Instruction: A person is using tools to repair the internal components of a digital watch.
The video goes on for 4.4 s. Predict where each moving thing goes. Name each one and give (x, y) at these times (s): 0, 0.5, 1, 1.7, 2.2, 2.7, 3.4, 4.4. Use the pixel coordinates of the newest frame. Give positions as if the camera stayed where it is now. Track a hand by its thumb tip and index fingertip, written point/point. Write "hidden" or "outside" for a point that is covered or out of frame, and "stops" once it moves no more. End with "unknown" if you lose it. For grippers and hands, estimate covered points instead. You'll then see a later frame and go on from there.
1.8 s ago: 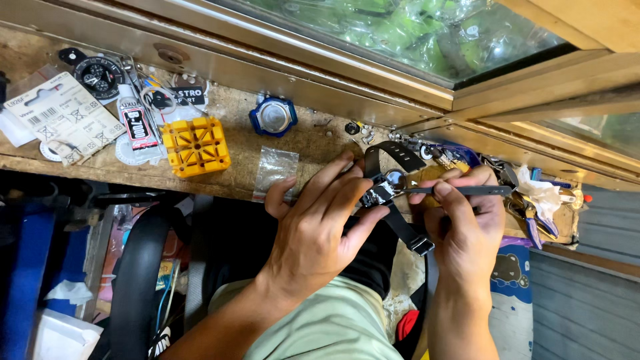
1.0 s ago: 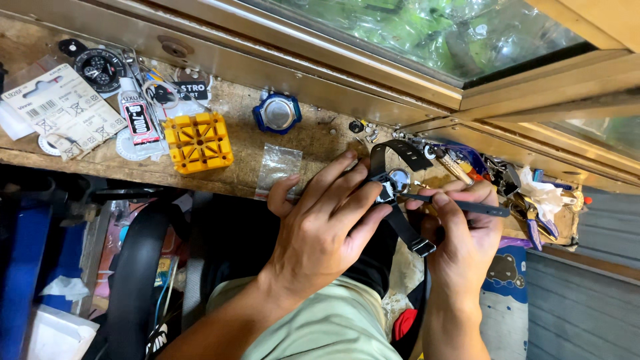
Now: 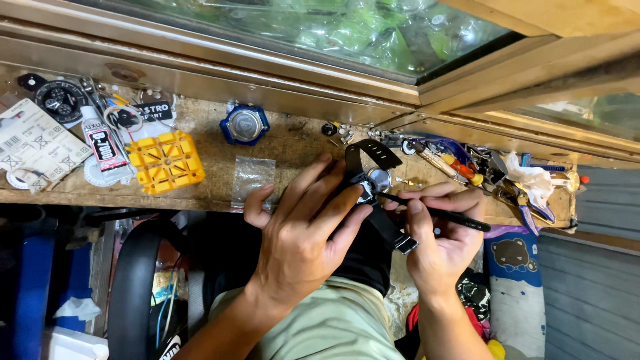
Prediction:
black tweezers: (435, 212) (436, 213) (438, 215) (440, 195) (438, 190) (437, 189) stops
right hand: (416, 200)/(433, 208) (417, 200)/(433, 209) (416, 204)/(438, 209) (419, 187)/(434, 193) (415, 185)/(432, 191) (414, 183)/(431, 188) (415, 181)/(433, 187) (418, 178)/(432, 184)

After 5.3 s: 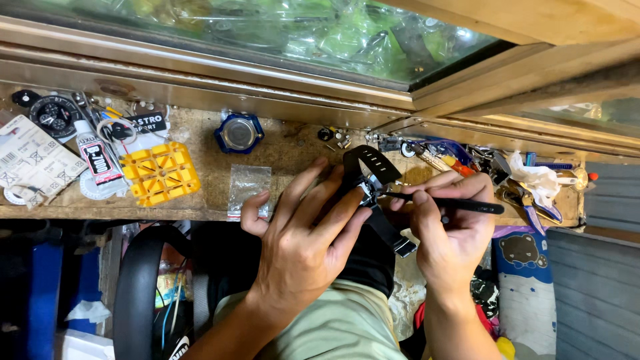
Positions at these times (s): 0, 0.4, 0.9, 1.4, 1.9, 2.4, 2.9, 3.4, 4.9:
black tweezers: (443, 202) (440, 203) (438, 202) (439, 205) (443, 205) (464, 186) (452, 200) (462, 199) (451, 192)
small clear plastic bag: (249, 191) (249, 191) (249, 191) (249, 191) (246, 185) (240, 173) (255, 153) (252, 154) (254, 158)
left hand: (366, 206)/(361, 196) (366, 205)/(362, 195) (364, 206)/(363, 194) (363, 205)/(364, 193) (357, 195)/(362, 199) (341, 208)/(354, 202) (338, 217)/(351, 199) (343, 220)/(354, 201) (347, 210)/(359, 203)
right hand: (421, 190)/(439, 197) (414, 192)/(433, 201) (408, 191)/(429, 198) (413, 194)/(431, 200) (422, 193)/(444, 198) (464, 187)/(475, 189) (444, 195)/(451, 191) (466, 197)/(463, 193) (436, 183)/(439, 179)

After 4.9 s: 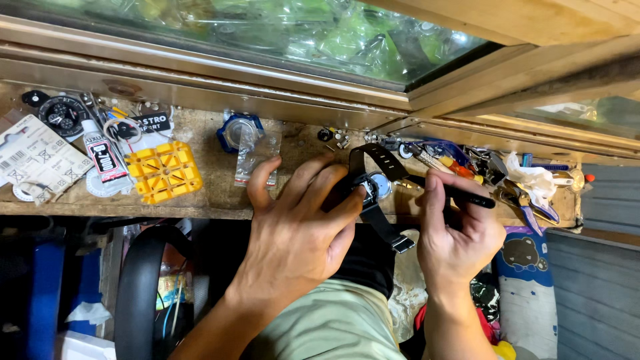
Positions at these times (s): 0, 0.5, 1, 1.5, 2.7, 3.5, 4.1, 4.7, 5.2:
black tweezers: (450, 190) (451, 191) (439, 199) (437, 202) (437, 203) (436, 179) (427, 174) hidden hidden
small black screwdriver: hidden hidden hidden hidden hidden hidden (487, 201) (429, 180) (418, 180)
right hand: (435, 181)/(439, 178) (441, 183)/(443, 181) (442, 195)/(440, 194) (435, 197)/(433, 196) (434, 198)/(431, 197) (431, 180)/(446, 181) (474, 175)/(476, 162) (425, 184)/(411, 160) (409, 181)/(409, 149)

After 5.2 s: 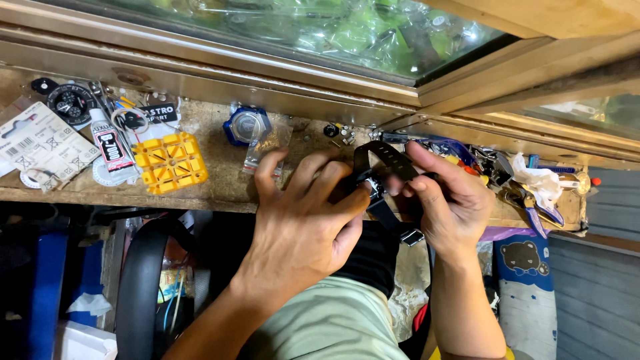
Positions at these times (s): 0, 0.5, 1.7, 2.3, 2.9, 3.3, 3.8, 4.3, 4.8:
small black screwdriver: (424, 178) (420, 178) (398, 183) (396, 186) (395, 187) (394, 187) (394, 186) (393, 186) (423, 170)
left hand: (358, 206)/(365, 194) (357, 204)/(363, 195) (360, 208)/(366, 194) (365, 204)/(364, 181) (389, 216)/(369, 174) stops
right hand: (416, 179)/(416, 148) (412, 180)/(412, 150) (405, 200)/(416, 168) (407, 213)/(415, 196) (405, 199)/(420, 184) (401, 188)/(420, 189) (398, 193)/(422, 193) (425, 194)/(422, 192) (422, 187)/(438, 180)

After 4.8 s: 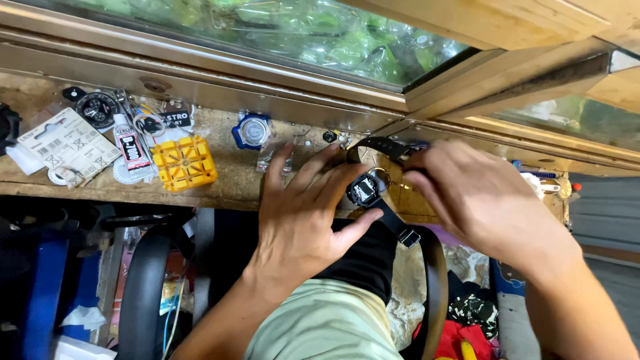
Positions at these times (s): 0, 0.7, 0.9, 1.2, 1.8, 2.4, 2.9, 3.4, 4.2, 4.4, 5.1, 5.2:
black digital watch: (364, 189) (363, 188) (362, 181) (374, 183) (356, 189) (359, 192) (353, 190) (349, 188) stops
black tweezers: hidden (421, 172) (421, 172) (421, 172) (421, 172) (421, 172) (421, 175) (444, 166) (454, 199) (458, 197) (428, 186) (428, 185)
small black screwdriver: (412, 170) hidden hidden hidden hidden (438, 190) stops
left hand: (380, 210)/(366, 170) (345, 186)/(349, 174) (332, 199)/(336, 190) (330, 222)/(325, 219) (371, 215)/(363, 154) (375, 219)/(362, 153) (378, 216)/(349, 179) (376, 219)/(343, 188) (373, 220)/(340, 199) stops
right hand: (411, 185)/(426, 180) (398, 212)/(404, 191) (421, 180)/(421, 158) (411, 156)/(403, 135) (438, 169)/(409, 141) (437, 199)/(436, 188) (417, 183)/(422, 169) (448, 177)/(454, 166) (440, 205)/(441, 223) (445, 199)/(435, 186) (412, 191)/(406, 186) (412, 190)/(404, 185)

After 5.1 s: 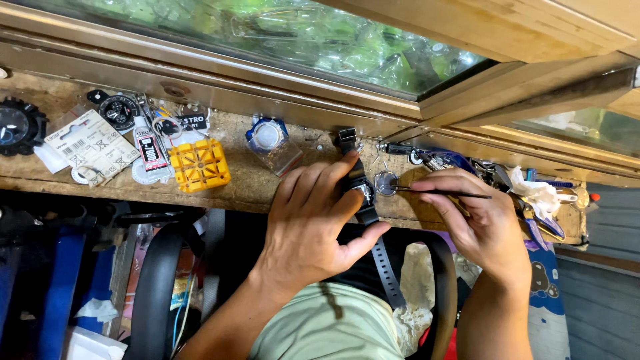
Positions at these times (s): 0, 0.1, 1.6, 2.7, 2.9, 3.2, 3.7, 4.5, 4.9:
black tweezers: (444, 192) (444, 191) (458, 183) (472, 225) (467, 225) (466, 225) (470, 227) (468, 231) (460, 238)
left hand: (390, 225)/(354, 202) (389, 224)/(354, 202) (392, 223)/(373, 185) stops
right hand: (427, 197)/(421, 191) (428, 196)/(419, 191) (447, 182)/(445, 175) (455, 223)/(450, 219) (451, 221)/(447, 217) (449, 221)/(447, 217) (452, 224)/(450, 221) (453, 225)/(451, 222) (443, 229)/(444, 226)

